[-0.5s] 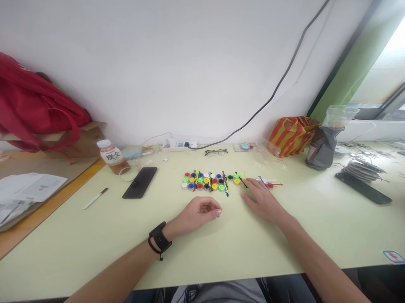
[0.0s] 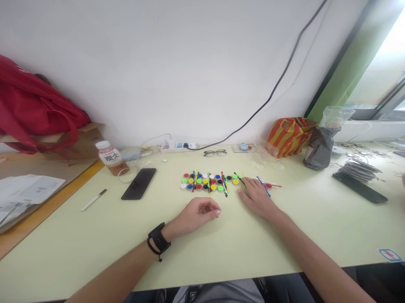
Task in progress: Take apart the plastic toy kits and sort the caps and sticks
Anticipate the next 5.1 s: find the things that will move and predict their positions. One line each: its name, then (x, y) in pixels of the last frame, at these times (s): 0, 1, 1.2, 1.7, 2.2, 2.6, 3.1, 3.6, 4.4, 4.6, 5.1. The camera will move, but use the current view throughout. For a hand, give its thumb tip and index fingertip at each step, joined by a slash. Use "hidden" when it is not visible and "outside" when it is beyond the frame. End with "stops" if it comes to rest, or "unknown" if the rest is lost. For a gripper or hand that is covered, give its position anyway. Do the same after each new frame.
yellow plastic cap: (235, 182) (235, 182) (235, 182) (235, 182) (235, 182) (235, 182) (234, 183) (234, 183) (236, 188) (235, 194) (215, 211)
yellow plastic stick: (242, 178) (249, 176) (249, 177) (250, 179) (250, 181) (244, 182) (243, 183) (243, 185) (244, 191) (243, 196) (227, 208)
right hand: (240, 191)/(240, 180) (242, 188)/(242, 176) (242, 189)/(241, 177) (242, 190)/(241, 180) (250, 181)/(245, 179) (249, 185)/(241, 185) (249, 188)/(242, 189) (248, 190)/(241, 191) (249, 196)/(245, 199) (248, 199)/(245, 204) (236, 212)/(228, 212)

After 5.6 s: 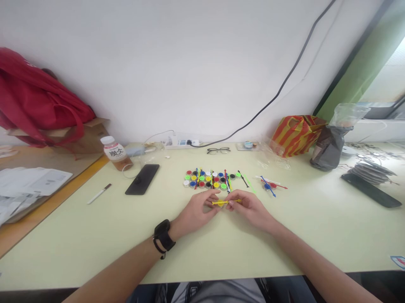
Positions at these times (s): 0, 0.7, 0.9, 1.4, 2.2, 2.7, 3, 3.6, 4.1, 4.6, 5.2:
yellow plastic cap: (220, 204) (222, 203) (222, 203) (222, 205) (221, 205) (221, 205) (223, 206) (253, 184) (260, 184) (266, 184) (266, 184)
yellow plastic stick: (226, 202) (220, 201) (222, 200) (223, 202) (221, 203) (221, 203) (224, 205) (258, 185) (265, 184) (273, 184) (273, 184)
left hand: (221, 209)/(223, 193) (217, 203)/(220, 204) (219, 208)/(225, 202) (218, 212)/(222, 209) (214, 201)/(217, 192) (216, 205)/(220, 198) (220, 211)/(227, 207) (218, 208)/(222, 203) (220, 215)/(223, 214) (221, 216)/(224, 217) (220, 217)/(223, 218)
right hand: (230, 201)/(227, 202) (229, 200)/(230, 198) (228, 200)/(229, 199) (229, 203)/(228, 205) (238, 190)/(247, 211) (239, 189)/(239, 204) (230, 204)/(227, 204) (254, 188)/(253, 187) (255, 190)/(252, 187) (247, 194)/(244, 185) (254, 185)/(250, 180)

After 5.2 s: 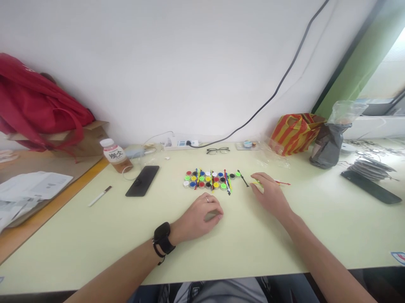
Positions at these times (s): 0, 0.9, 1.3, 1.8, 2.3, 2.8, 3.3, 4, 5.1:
green plastic cap: (238, 174) (238, 174) (238, 174) (238, 174) (238, 174) (238, 174) (242, 190) (229, 206) (220, 205)
green plastic stick: (244, 178) (244, 177) (242, 177) (243, 176) (243, 176) (244, 176) (249, 190) (236, 200) (219, 207)
left hand: (220, 217)/(223, 218) (220, 217)/(224, 218) (221, 217)/(224, 218) (221, 217)/(224, 218) (221, 217)/(224, 218) (221, 216)/(224, 218) (220, 216)/(224, 213) (218, 214)/(223, 205) (225, 210)/(226, 206)
right hand: (254, 185)/(250, 179) (251, 186)/(242, 181) (247, 189)/(240, 181) (246, 190)/(241, 181) (245, 189)/(240, 180) (245, 189)/(240, 181) (253, 194)/(255, 200) (239, 200)/(236, 199) (226, 207)/(224, 207)

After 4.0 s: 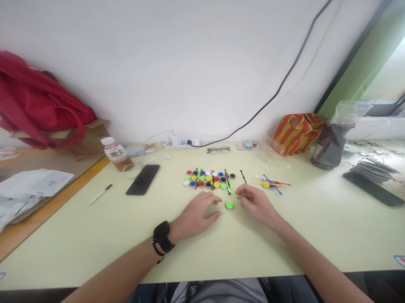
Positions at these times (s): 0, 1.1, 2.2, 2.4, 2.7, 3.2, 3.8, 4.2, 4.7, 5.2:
green plastic cap: (229, 205) (220, 204) (220, 208) (220, 207) (222, 203) stops
green plastic stick: (235, 199) (219, 207) (217, 210) (222, 205) (224, 209) (223, 208) (225, 207) (224, 205) (224, 208) (224, 203)
right hand: (239, 200)/(236, 199) (226, 207)/(224, 207) (226, 209)/(227, 212) (227, 204)/(226, 207) (234, 198)/(230, 189) (230, 206)/(233, 214) (230, 205)/(234, 214) (229, 209)/(225, 198) (230, 208)/(236, 216) (231, 209)/(225, 192)

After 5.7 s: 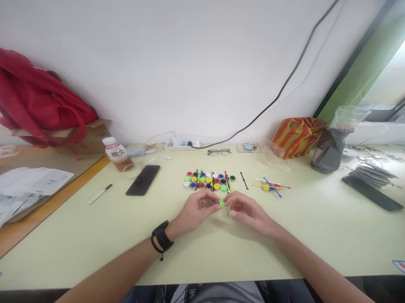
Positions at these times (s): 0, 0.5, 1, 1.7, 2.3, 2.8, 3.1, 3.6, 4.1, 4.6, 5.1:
green plastic cap: (221, 203) (223, 202) (222, 203) (250, 193) (265, 188) stops
green plastic stick: (225, 207) (224, 203) (225, 204) (249, 192) (263, 185) (266, 185) stops
left hand: (222, 208)/(220, 203) (221, 207)/(218, 202) (222, 208)/(219, 203) (223, 206)/(223, 210) (223, 208)/(222, 215) (223, 209)/(222, 216) stops
right hand: (231, 214)/(228, 209) (231, 210)/(228, 204) (230, 214)/(224, 206) (248, 192)/(249, 192) (261, 187)/(259, 185) (243, 194)/(240, 184) (245, 191)/(242, 183) (247, 187)/(246, 181) (252, 183)/(247, 182) (251, 187)/(244, 187) (247, 189)/(242, 187)

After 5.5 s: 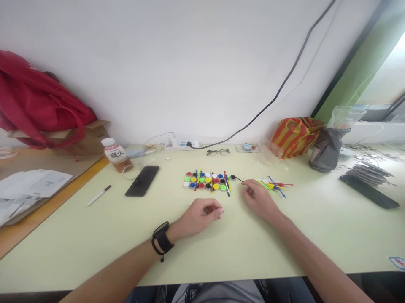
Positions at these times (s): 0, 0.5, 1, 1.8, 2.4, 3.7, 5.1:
black plastic stick: (242, 181) (250, 188) (230, 211) (216, 208) (216, 211) (224, 209) (257, 186)
black plastic cap: (233, 178) (239, 189) (217, 212) (220, 208) (220, 209) (221, 204) hidden
left hand: (224, 211)/(222, 218) (221, 210)/(222, 207) (221, 217)/(221, 213) (226, 215)/(226, 210) (225, 213)/(226, 210) (222, 209)/(219, 204) (181, 170)/(183, 165)
right hand: (245, 191)/(241, 187) (251, 187)/(254, 195) (236, 214)/(235, 219) (226, 211)/(227, 211) (226, 211)/(226, 213) (232, 204)/(231, 190) (257, 190)/(253, 186)

